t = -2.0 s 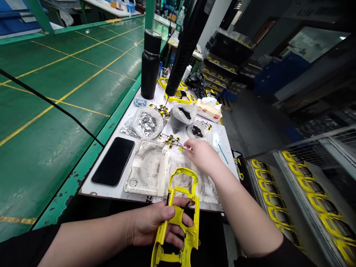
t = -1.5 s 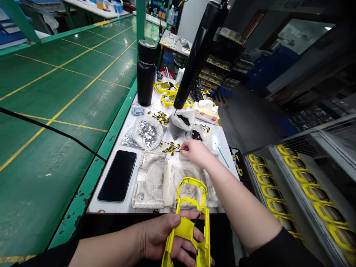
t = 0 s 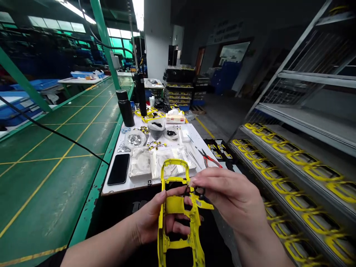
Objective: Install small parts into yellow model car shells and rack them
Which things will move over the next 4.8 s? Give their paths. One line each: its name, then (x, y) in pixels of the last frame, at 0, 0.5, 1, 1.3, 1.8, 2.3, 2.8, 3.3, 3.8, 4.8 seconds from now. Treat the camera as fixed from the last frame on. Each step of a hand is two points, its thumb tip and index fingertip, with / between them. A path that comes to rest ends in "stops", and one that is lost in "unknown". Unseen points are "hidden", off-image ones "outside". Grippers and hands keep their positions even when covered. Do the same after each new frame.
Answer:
yellow model car shell: (177, 211) (166, 189) (166, 184) (168, 190) (171, 204) (174, 208) (172, 198) (175, 186) (183, 181) (182, 187)
small black rod part with yellow ends: (199, 197) (178, 166) (178, 161) (175, 166) (175, 184) (178, 190) (184, 175) (172, 164) (177, 162) (179, 169)
left hand: (166, 191)/(190, 191) (155, 177)/(174, 178) (155, 180)/(172, 177) (158, 182)/(175, 181) (159, 192)/(180, 188) (163, 192)/(184, 192) (161, 185)/(182, 187) (166, 173)/(183, 178) (175, 171)/(178, 164) (177, 164)/(180, 169)
right hand: (199, 186)/(194, 180) (181, 166)/(174, 157) (177, 158)/(178, 163) (175, 163)/(178, 172) (177, 182)/(180, 191) (177, 186)/(182, 197) (184, 173)/(185, 177) (180, 169)/(172, 164) (183, 165)/(176, 163) (179, 171)/(179, 157)

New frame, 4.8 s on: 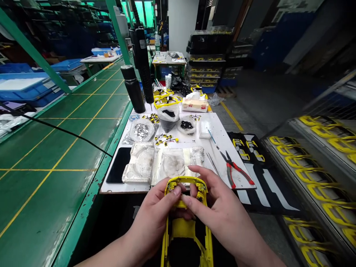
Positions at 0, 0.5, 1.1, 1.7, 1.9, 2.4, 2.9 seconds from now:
yellow model car shell: (185, 228) (181, 243) (186, 231) (188, 208) (183, 208) (184, 211) (183, 212)
small black rod part with yellow ends: (185, 189) (184, 196) (186, 192) (190, 181) (185, 182) stops
left hand: (183, 187)/(187, 190) (180, 196)/(184, 197) (179, 192)/(175, 184) (187, 178)/(180, 176) (181, 179)/(176, 175) stops
right hand: (185, 195)/(189, 169) (193, 205)/(194, 189) (198, 196)/(198, 187) (200, 180)/(200, 178) (196, 181)/(196, 178) stops

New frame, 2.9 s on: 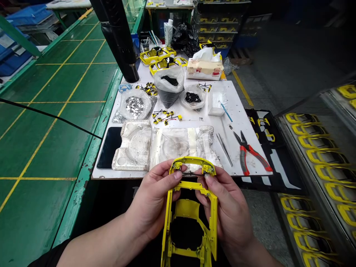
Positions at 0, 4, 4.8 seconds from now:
yellow model car shell: (188, 211) (204, 203) (175, 197)
small black rod part with yellow ends: (191, 174) (196, 158) (180, 163)
left hand: (186, 172)/(181, 165) (189, 158)/(185, 157) (165, 159)/(176, 158)

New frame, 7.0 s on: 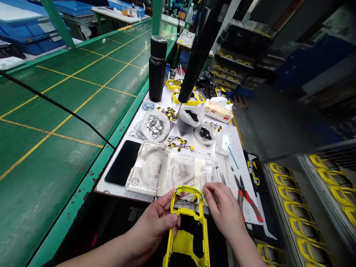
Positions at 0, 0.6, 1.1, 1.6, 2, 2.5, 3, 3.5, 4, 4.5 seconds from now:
yellow model car shell: (186, 236) (184, 230) (184, 230) (185, 232) (186, 230) (184, 228) (184, 227) (183, 229) (183, 229) (185, 233)
black electric screwdriver: (200, 48) (200, 48) (200, 48) (200, 48) (200, 48) (200, 48) (200, 48) (200, 48) (200, 48) (211, 25)
right hand: (206, 190)/(204, 190) (205, 189)/(203, 191) (198, 169)/(196, 171) (195, 174)/(193, 175) (195, 174)/(193, 176) (191, 148)/(191, 150) (173, 124)/(177, 122) (169, 112)/(176, 107) (163, 112)/(166, 109) (165, 103)/(177, 86)

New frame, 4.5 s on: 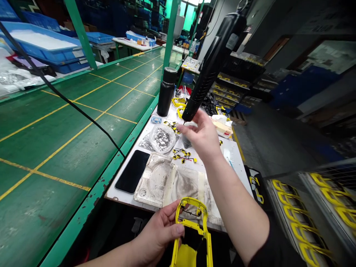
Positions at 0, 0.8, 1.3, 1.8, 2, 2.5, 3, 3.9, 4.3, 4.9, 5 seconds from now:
yellow model car shell: (191, 241) (187, 256) (185, 253) (184, 250) (184, 249) (184, 250) (183, 251) (186, 253) (186, 257) stops
small black rod part with yellow ends: (191, 213) (190, 211) (189, 210) (186, 208) (186, 207) (187, 208) (188, 209) (190, 210) stops
black electric screwdriver: (213, 68) (239, 189) (228, 187) (216, 186) (215, 183) (217, 182) (218, 178) (228, 170) (232, 170) stops
left hand: (187, 230)/(191, 203) (188, 230)/(191, 203) (188, 230)/(191, 201) (188, 223)/(191, 200) (187, 221)/(191, 199) (188, 222)/(191, 200) (187, 221)/(190, 200) (187, 220)/(191, 202) (188, 221)/(191, 201) stops
right hand: (177, 121)/(186, 107) (256, 193)/(221, 166) (223, 181)/(214, 166) (200, 196)/(199, 175) (196, 190)/(198, 177) (195, 188)/(198, 177) (191, 180)/(193, 177) (195, 179)/(198, 172) (200, 180)/(200, 177) (203, 184)/(199, 176) (201, 184)/(199, 178)

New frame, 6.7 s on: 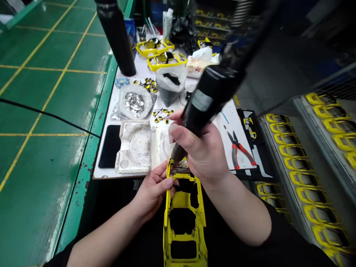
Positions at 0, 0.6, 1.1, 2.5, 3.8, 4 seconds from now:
yellow model car shell: (182, 209) (199, 213) (204, 214) (204, 215) (179, 206) (173, 204)
small black rod part with yellow ends: (180, 167) (192, 170) (196, 170) (195, 170) (172, 170) (170, 170)
black electric screwdriver: (203, 104) (167, 8) stops
left hand: (175, 179)/(177, 160) (187, 192)/(179, 161) (194, 190)/(197, 166) (197, 187)/(203, 165) (166, 189)/(180, 168) (162, 185)/(178, 169)
right hand: (166, 127)/(171, 119) (212, 230)/(204, 179) (212, 214)/(209, 183) (211, 210)/(198, 183) (196, 194)/(189, 192) (198, 144)/(197, 145)

